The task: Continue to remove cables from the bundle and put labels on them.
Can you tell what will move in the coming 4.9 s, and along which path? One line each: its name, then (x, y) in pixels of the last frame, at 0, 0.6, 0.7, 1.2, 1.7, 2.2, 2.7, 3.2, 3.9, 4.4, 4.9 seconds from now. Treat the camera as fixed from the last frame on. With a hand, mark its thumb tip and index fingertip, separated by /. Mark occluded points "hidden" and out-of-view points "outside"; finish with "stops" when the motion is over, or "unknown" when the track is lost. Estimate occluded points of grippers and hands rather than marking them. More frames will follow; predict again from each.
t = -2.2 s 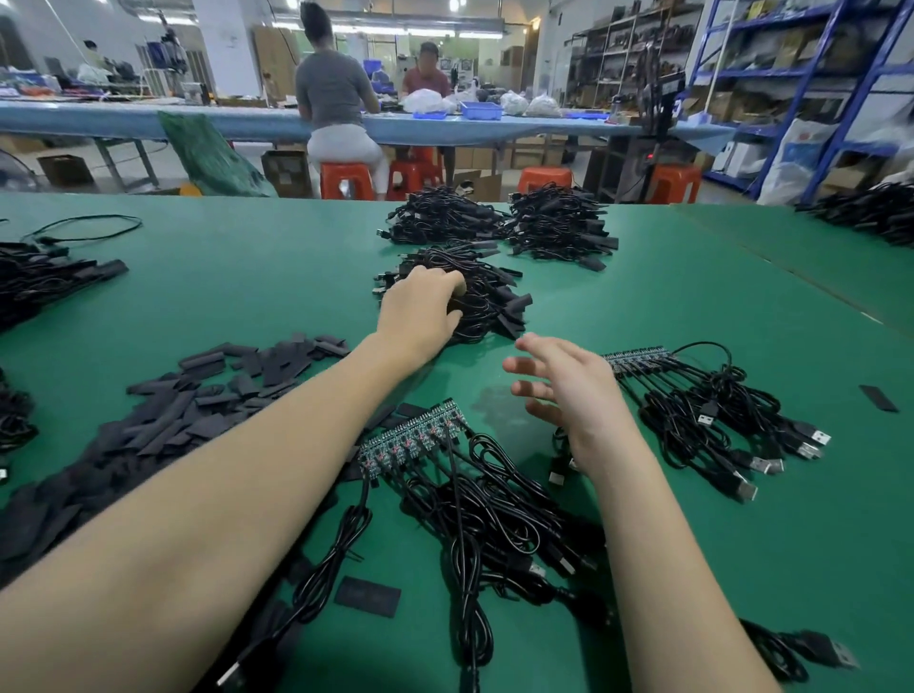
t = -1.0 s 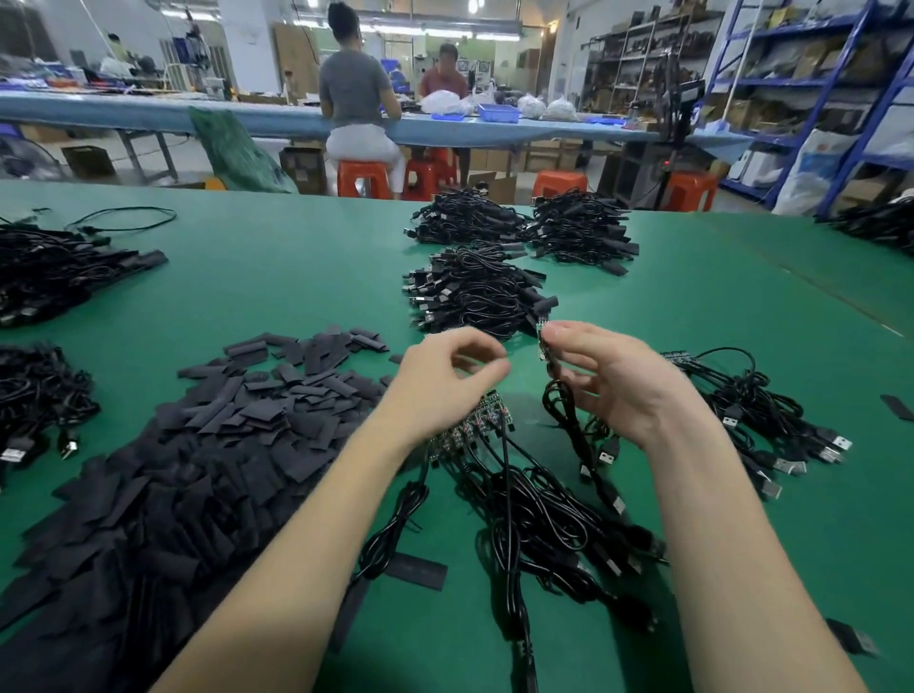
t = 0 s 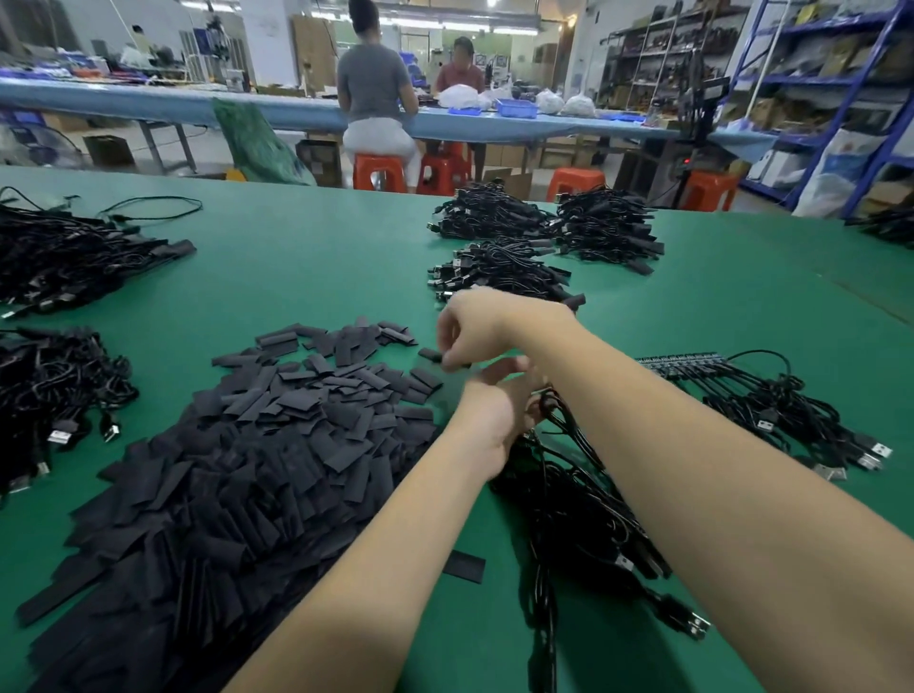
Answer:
flat black label sleeve: (454, 367) (608, 308) (607, 312) (607, 314) (605, 328) (604, 328) (600, 333) (591, 324) (598, 318) (587, 327) (581, 328)
left hand: (545, 379)/(545, 361) (554, 352)/(554, 352) (554, 352)/(554, 352) (554, 351)/(550, 352) (557, 368)/(556, 366) (563, 368)/(558, 358) (572, 376)/(566, 373) (573, 362)/(570, 354) (568, 349)/(566, 343) (566, 352)/(563, 347) (565, 357)/(557, 349)
right hand: (445, 365)/(445, 359) (600, 315)/(601, 298) (593, 320)/(595, 304) (591, 318)/(593, 306) (601, 331)/(589, 319) (590, 326)/(583, 330) (586, 336)/(574, 340) (580, 326)/(585, 302) (588, 319)/(585, 314) (571, 331)/(568, 324) (567, 328)/(576, 307)

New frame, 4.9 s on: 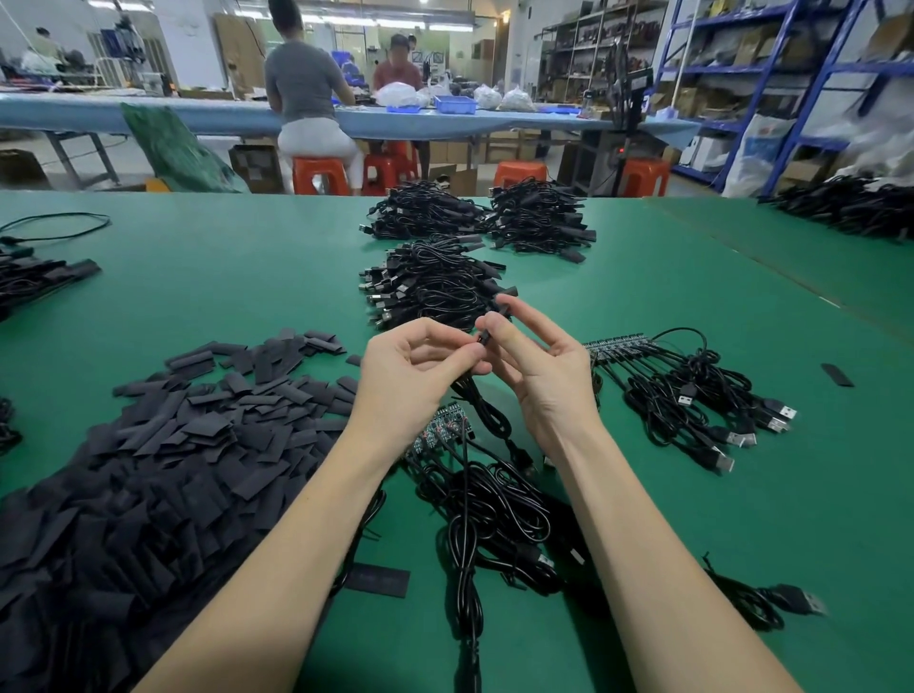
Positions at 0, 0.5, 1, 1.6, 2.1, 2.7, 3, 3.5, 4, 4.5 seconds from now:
circuit board strip with black USB cables: (493, 507) (493, 507) (493, 507) (483, 498) (488, 482) (507, 496) (498, 493) stops
black USB cable: (487, 412) (484, 373) (455, 323) hidden hidden hidden hidden hidden hidden hidden
black USB cable: (466, 594) (466, 594) (466, 594) (466, 594) (466, 547) (500, 519) (472, 502) (435, 491) (429, 481) (442, 483)
flat black label sleeve: (494, 323) (534, 314) (497, 325) (495, 321) (495, 321) (495, 321) hidden hidden hidden hidden
left hand: (484, 354)/(475, 347) (495, 370)/(471, 340) (449, 328)/(455, 326) (451, 339)/(454, 351) (466, 365)/(464, 368) (474, 373)/(468, 373) (448, 323)/(462, 341) (405, 336)/(403, 326) (404, 329)/(389, 325) (445, 333)/(443, 323)
right hand: (484, 324)/(494, 302) (529, 307)/(542, 298) (538, 314)/(524, 321) (440, 395)/(449, 403) (465, 369)/(458, 366) (511, 328)/(514, 331) (469, 321)/(474, 318) (406, 319)/(405, 319) (405, 376)/(422, 373) (482, 333)/(500, 320)

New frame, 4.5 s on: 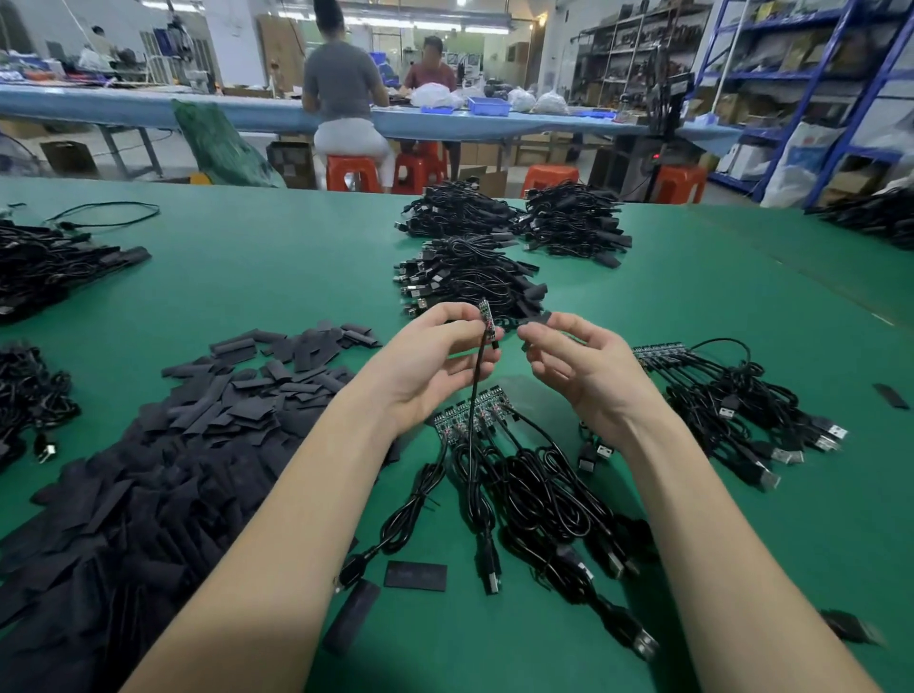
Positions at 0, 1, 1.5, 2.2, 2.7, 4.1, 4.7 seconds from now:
black USB cable: (478, 479) (470, 482) (470, 481) (472, 480) (471, 466) (500, 324) (481, 330)
flat black label sleeve: (536, 321) (554, 309) (544, 321) (538, 324) (529, 324) (566, 327) (567, 328)
left hand: (484, 330)/(483, 321) (509, 342)/(517, 333) (509, 344)/(500, 337) (511, 358)/(510, 348) (515, 351)/(508, 339) (495, 315)/(504, 314) (522, 365)/(516, 366)
right hand: (523, 332)/(540, 320) (543, 313)/(547, 303) (533, 331)/(536, 322) (529, 327)/(525, 325) (523, 326)/(528, 304) (550, 345)/(544, 351) (506, 371)/(508, 364)

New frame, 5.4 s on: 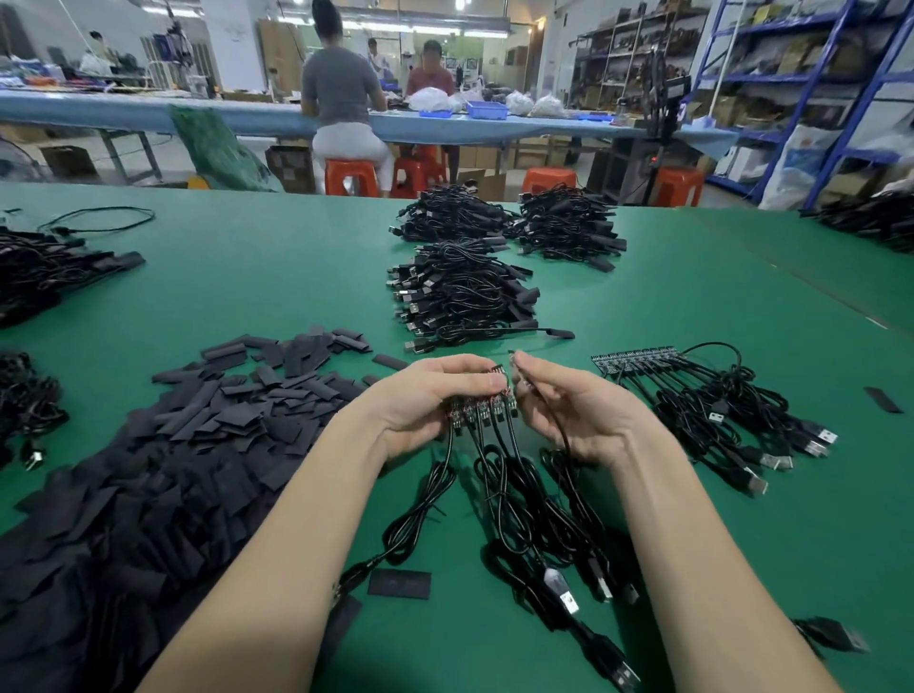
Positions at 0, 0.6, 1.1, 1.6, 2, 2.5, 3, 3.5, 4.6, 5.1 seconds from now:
circuit board strip with black USB cables: (507, 493) (513, 515) stops
black USB cable: (571, 486) (545, 443) (534, 442) (525, 441) (527, 455) (524, 458) (518, 464) (521, 462) (523, 455) (523, 445)
flat black label sleeve: hidden hidden hidden (487, 299) (564, 334) (574, 333) (556, 341) (553, 350) (546, 346) (547, 322)
right hand: (514, 362)/(513, 367) (520, 324)/(527, 332) (362, 434)/(359, 417) (459, 305)/(486, 295) (548, 341)/(549, 326) (553, 339)/(562, 324) (539, 357)/(547, 338) (527, 376)/(543, 344) (535, 357)/(530, 344) (539, 332)/(553, 307)

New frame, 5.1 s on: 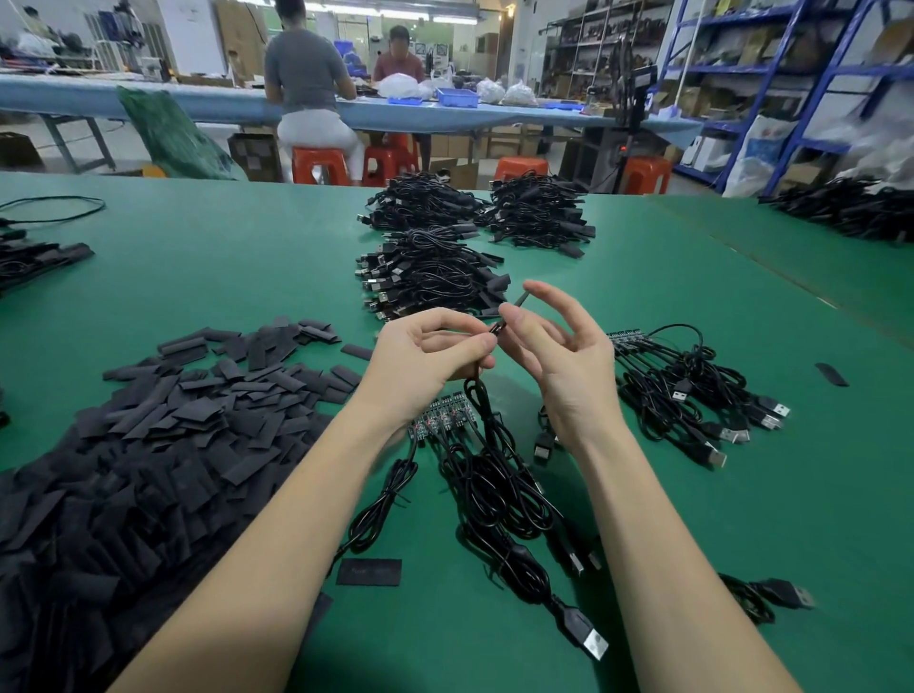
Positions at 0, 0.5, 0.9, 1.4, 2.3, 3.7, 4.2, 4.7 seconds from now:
circuit board strip with black USB cables: (483, 493) (483, 493) (483, 493) (483, 493) (484, 494) (484, 516) stops
black USB cable: (493, 429) (486, 421) (482, 418) (493, 274) (465, 329) hidden hidden hidden
black USB cable: hidden hidden hidden hidden (517, 501) (521, 456) (501, 449) (482, 442)
flat black label sleeve: (514, 306) (508, 312) (506, 307) (572, 253) (531, 322) stops
flat black label sleeve: hidden hidden hidden hidden hidden hidden (349, 381) (416, 320)
left hand: (492, 346)/(486, 335) (488, 336)/(480, 329) (489, 333)/(478, 323) (496, 293)/(486, 277) (457, 337)/(461, 337) (483, 355)/(480, 346) unknown
right hand: (506, 316)/(520, 291) (496, 323)/(513, 296) (494, 315)/(510, 291) (559, 320)/(562, 316) (451, 386)/(458, 381) (470, 334)/(477, 331) (350, 366)/(359, 351) (407, 311)/(416, 305)

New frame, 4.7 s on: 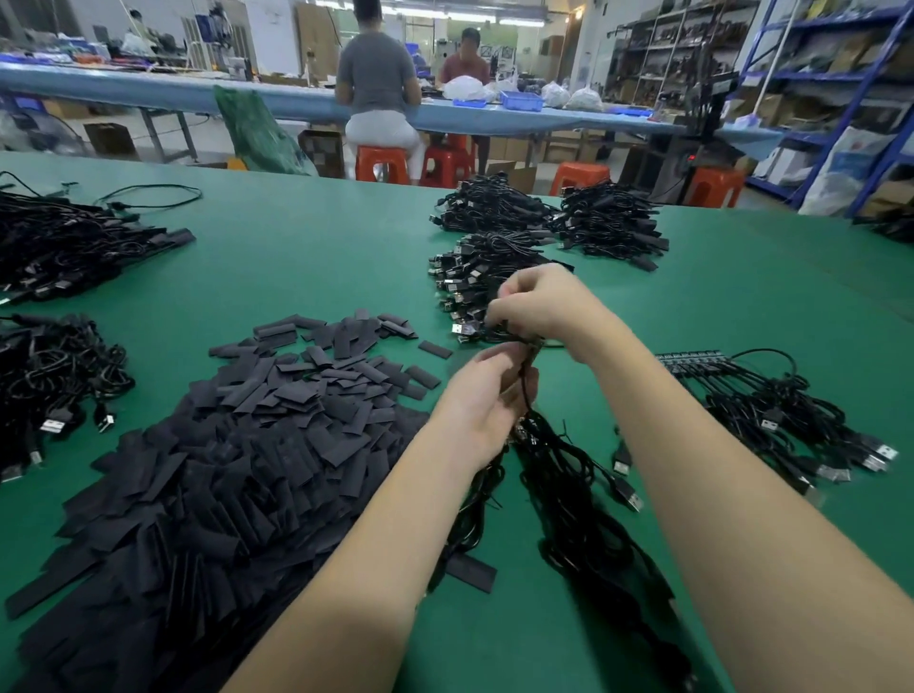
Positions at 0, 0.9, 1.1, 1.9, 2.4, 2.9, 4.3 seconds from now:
black USB cable: (557, 450) (562, 453) (565, 451) (563, 451) (563, 452) (570, 451) (549, 269)
flat black label sleeve: (500, 323) (602, 329) (606, 331) (594, 344) (585, 346) (582, 330) (619, 271)
left hand: (522, 360)/(526, 352) (548, 360)/(558, 348) (550, 360)/(560, 350) (560, 374)/(559, 357) (567, 377)/(561, 363) (570, 372)/(563, 359) (551, 287)/(550, 261)
right hand: (491, 313)/(501, 309) (580, 335)/(588, 321) (585, 341)/(590, 323) (590, 338)/(581, 341) (577, 344)/(568, 354) (576, 332)/(584, 314) (613, 327)/(602, 332)

